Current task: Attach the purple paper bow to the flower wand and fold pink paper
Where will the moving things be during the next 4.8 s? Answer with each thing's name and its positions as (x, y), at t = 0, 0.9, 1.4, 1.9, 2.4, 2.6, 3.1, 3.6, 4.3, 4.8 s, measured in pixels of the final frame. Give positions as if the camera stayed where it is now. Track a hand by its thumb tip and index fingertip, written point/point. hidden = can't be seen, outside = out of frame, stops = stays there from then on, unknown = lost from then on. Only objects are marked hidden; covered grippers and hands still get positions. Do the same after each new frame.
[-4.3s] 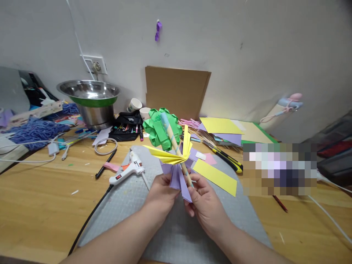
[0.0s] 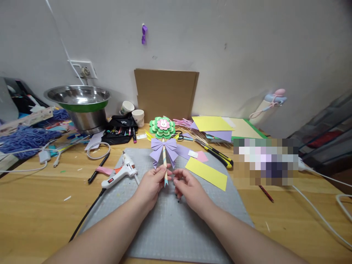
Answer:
paper flower wand with purple bow: (164, 145) (167, 147) (172, 148) (176, 151) (177, 151) (177, 152) (177, 153) (175, 155) (159, 161) (156, 157)
right hand: (174, 181)/(173, 175) (176, 175)/(172, 180) (178, 177)/(176, 173) (177, 176)/(177, 175) (177, 176)/(178, 175) (177, 176)/(178, 175) (176, 175)/(178, 176) (175, 176)/(178, 175) (158, 176)/(162, 185) (202, 155)/(198, 153)

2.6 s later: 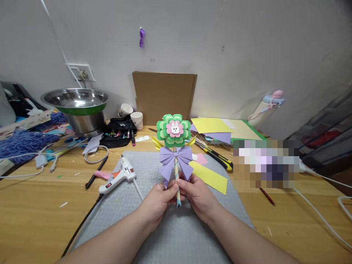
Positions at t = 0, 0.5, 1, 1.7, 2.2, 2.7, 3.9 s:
paper flower wand with purple bow: (176, 155) (176, 156) (174, 157) (158, 164) (155, 160) stops
pink paper square: (201, 159) (201, 159) (201, 159) (201, 159) (201, 157) (217, 154) (176, 195)
left hand: (183, 184)/(186, 184) (184, 184)/(186, 188) (170, 182)/(155, 176) (164, 205)/(176, 193) (163, 199)/(174, 202) (159, 208)/(175, 195) (166, 187)/(175, 186)
right hand: (176, 180)/(177, 178) (176, 179)/(177, 180) (174, 180)/(177, 179) (157, 180)/(161, 189) (202, 158)/(197, 156) (215, 151)/(215, 152) (183, 182)/(179, 184)

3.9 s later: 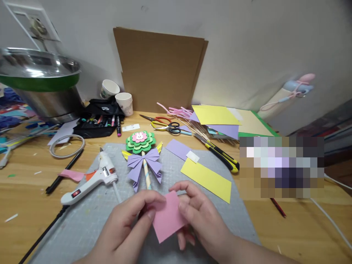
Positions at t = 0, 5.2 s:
pink paper square: (168, 216) (171, 236)
left hand: (152, 209)/(166, 209) (155, 218)/(162, 217)
right hand: (178, 202)/(172, 198) (274, 160)/(278, 156)

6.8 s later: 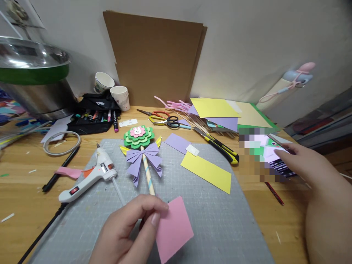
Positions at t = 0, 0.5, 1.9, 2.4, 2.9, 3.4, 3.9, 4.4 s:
pink paper square: hidden (173, 229) hidden hidden hidden (174, 230) (174, 230) (175, 214)
right hand: (274, 148)/(276, 148) (272, 150)/(276, 148) (273, 151)/(276, 147) (273, 150)/(277, 147) (272, 150)/(277, 147) (271, 150)/(275, 149) (267, 152)/(274, 149) (275, 135)/(269, 134)

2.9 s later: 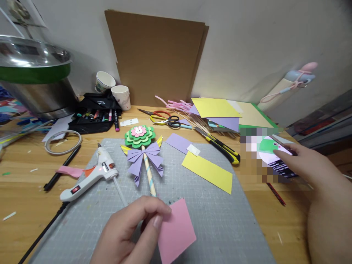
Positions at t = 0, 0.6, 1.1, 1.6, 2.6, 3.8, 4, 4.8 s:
pink paper square: hidden (176, 229) (176, 229) (177, 214) (181, 218) (174, 220) (174, 216) (177, 213)
right hand: (274, 150)/(279, 147) (272, 150)/(277, 149) (269, 152)/(276, 149) (277, 135)/(271, 134) (181, 201)/(181, 205) (180, 226)/(164, 215) (172, 230)/(165, 214) (177, 218)/(175, 209)

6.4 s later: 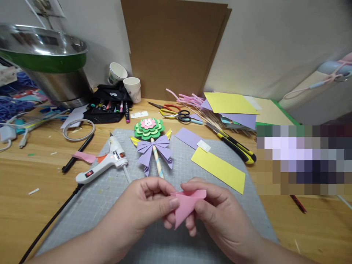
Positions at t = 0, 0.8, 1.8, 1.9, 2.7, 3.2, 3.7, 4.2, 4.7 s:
left hand: (184, 199)/(177, 201) (184, 204)/(179, 207) (184, 209)/(181, 221) (186, 210)/(181, 223) (186, 208)/(184, 214) (185, 206)/(184, 214) (182, 205)/(177, 216) (181, 210)/(178, 221) (181, 209)/(177, 221)
right hand: (196, 203)/(184, 189) (181, 209)/(184, 206) (179, 207)/(188, 217) (179, 208)/(186, 214) (179, 209)/(189, 217) (181, 210)/(189, 219) (188, 204)/(190, 217) (192, 202)/(197, 210) (201, 200)/(204, 206)

